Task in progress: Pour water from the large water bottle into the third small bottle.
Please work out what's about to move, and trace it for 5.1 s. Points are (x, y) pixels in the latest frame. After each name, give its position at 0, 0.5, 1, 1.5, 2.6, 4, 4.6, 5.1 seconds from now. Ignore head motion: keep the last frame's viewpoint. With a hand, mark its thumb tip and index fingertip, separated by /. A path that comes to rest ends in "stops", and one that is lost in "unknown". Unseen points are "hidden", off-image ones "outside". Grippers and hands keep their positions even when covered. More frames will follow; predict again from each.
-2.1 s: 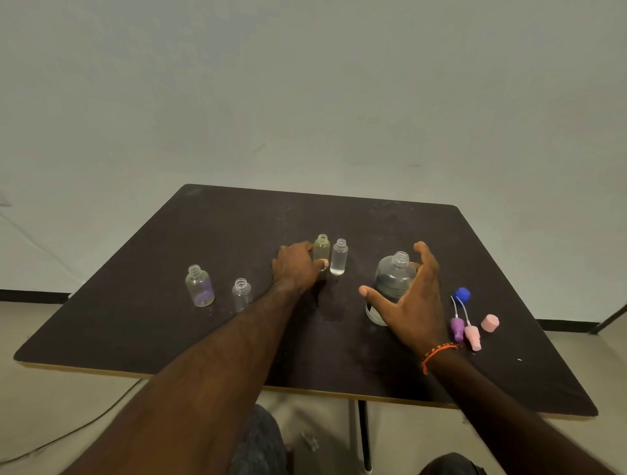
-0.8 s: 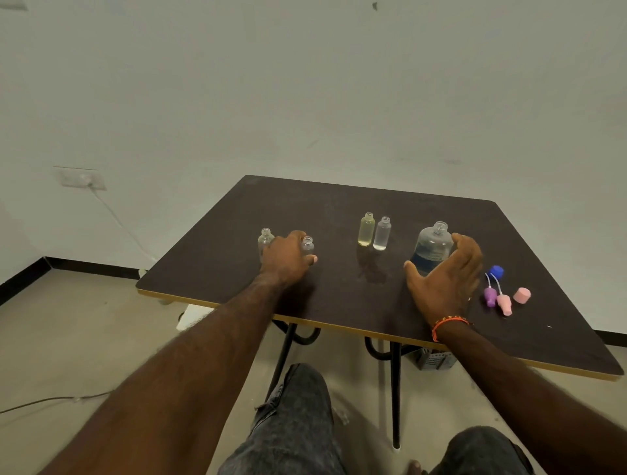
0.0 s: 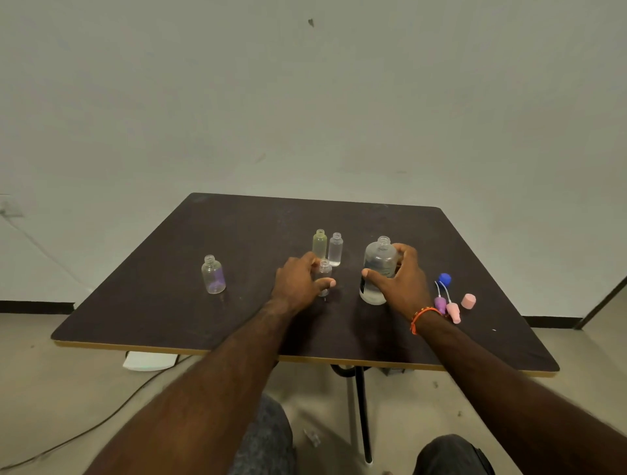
large clear water bottle: (378, 269) (355, 261) (353, 258) (352, 256) stops
right hand: (364, 272)/(391, 247) (344, 280)/(356, 241) (350, 276)/(351, 237) (350, 275)/(349, 235) (354, 277)/(350, 237) stops

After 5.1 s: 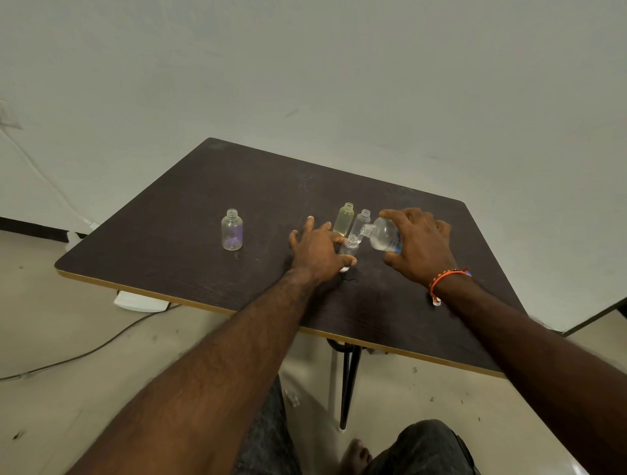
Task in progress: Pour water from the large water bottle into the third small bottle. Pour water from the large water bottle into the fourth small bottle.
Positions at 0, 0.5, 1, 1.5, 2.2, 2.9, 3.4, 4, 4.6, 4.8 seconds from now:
large clear water bottle: (388, 236) (388, 235) (388, 235) (388, 236) (390, 246) (390, 252) stops
small clear bottle: (349, 253) (349, 253) (348, 253) (349, 253) (348, 253) (327, 228) (328, 215) stops
small bottle with purple label: (232, 230) (232, 230) (232, 230) (232, 230) (232, 230) (232, 230) (232, 230) (232, 230) (236, 230) (260, 238)
left hand: (355, 259)/(346, 242) (355, 259)/(346, 242) (355, 259)/(347, 241) (355, 260)/(346, 241) (354, 259)/(344, 239) (333, 231)/(320, 217) (333, 226)/(321, 208) (304, 237)/(294, 197) (244, 238)/(225, 223) (267, 248)/(249, 229)
right hand: (384, 257)/(386, 214) (385, 255)/(387, 213) (385, 255)/(386, 213) (384, 256)/(385, 214) (377, 253)/(400, 221) (371, 278)/(413, 234) (375, 280)/(418, 230) (322, 290)/(327, 249) (282, 265)/(288, 229) (290, 264)/(297, 232)

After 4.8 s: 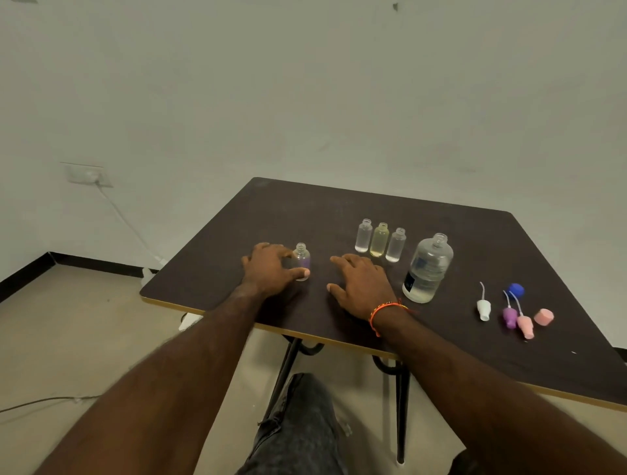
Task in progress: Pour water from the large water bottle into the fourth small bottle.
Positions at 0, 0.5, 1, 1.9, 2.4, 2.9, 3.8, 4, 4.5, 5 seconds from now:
large clear water bottle: (427, 268) (427, 268) (429, 267) (421, 262) (415, 262) (417, 258) (419, 258) (421, 258) stops
small bottle with purple label: (301, 261) (362, 277) (382, 272) stops
left hand: (308, 270)/(291, 253) (371, 287)/(355, 268) (388, 283)/(375, 273) stops
right hand: (329, 283)/(335, 254) (396, 301)/(398, 286) (417, 283)/(456, 245) (413, 278)/(417, 238) (411, 276)/(408, 238) (416, 273)/(408, 231) stops

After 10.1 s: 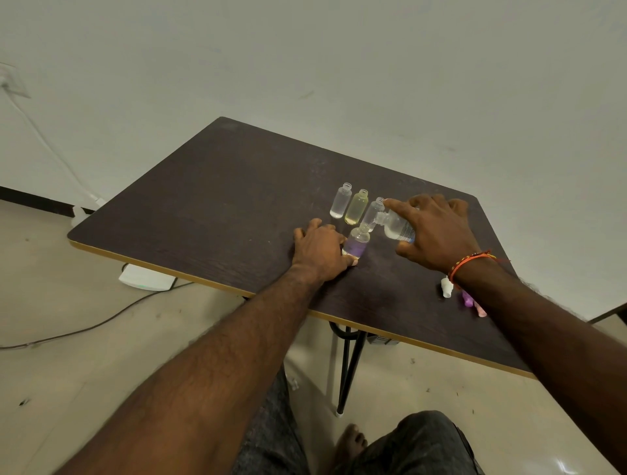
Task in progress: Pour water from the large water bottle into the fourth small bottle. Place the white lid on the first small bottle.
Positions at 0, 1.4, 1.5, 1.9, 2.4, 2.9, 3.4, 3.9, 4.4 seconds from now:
large clear water bottle: (401, 227) (400, 227) (400, 229) (413, 245) (443, 233) stops
small bottle with purple label: (357, 243) (356, 243) (356, 243) (356, 244) (354, 241) (314, 226) (315, 216) (316, 206) hidden
left hand: (357, 259)/(344, 245) (357, 259)/(345, 244) (357, 259)/(345, 245) (359, 259)/(343, 249) (363, 255)/(344, 239) (322, 237)/(304, 217) (323, 228)/(308, 208) (323, 216)/(305, 194) (359, 241)/(345, 191)
right hand: (398, 244)/(392, 199) (395, 246)/(395, 200) (393, 248)/(399, 203) (400, 244)/(425, 214) (394, 271)/(418, 230) (336, 261)/(344, 222) (331, 246)/(343, 215) (331, 244)/(343, 213) (377, 263)/(380, 248)

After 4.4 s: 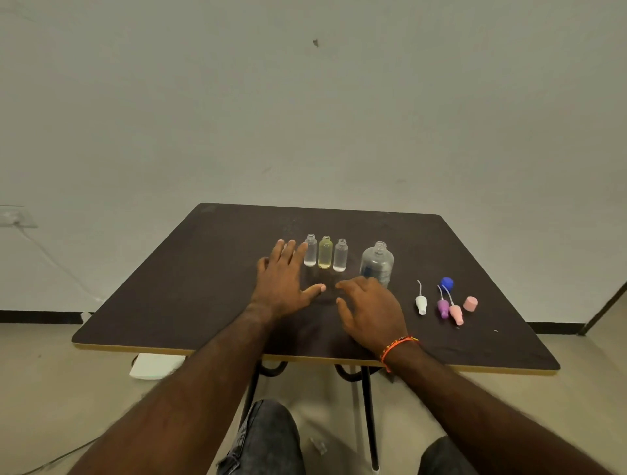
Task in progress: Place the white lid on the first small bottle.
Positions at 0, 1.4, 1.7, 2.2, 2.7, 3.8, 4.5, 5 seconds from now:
small bottle with purple label: hidden (289, 259) (289, 259) (288, 260) (297, 268) (327, 290) stops
white spray lid with tube: (421, 305) (421, 305) (421, 305) (408, 299) (376, 281) (333, 256) (328, 272) (328, 271)
left hand: (326, 282)/(305, 242) (378, 282)/(365, 244) (350, 267)/(341, 238) (294, 263)/(272, 248) (308, 265)/(297, 265) (339, 295)/(322, 285) stops
right hand: (342, 298)/(343, 284) (399, 274)/(409, 246) (422, 290)/(430, 272) (402, 298)/(413, 288) (366, 284)/(371, 281) (328, 264)/(331, 267) (321, 281)/(327, 262) (322, 280)/(326, 258)

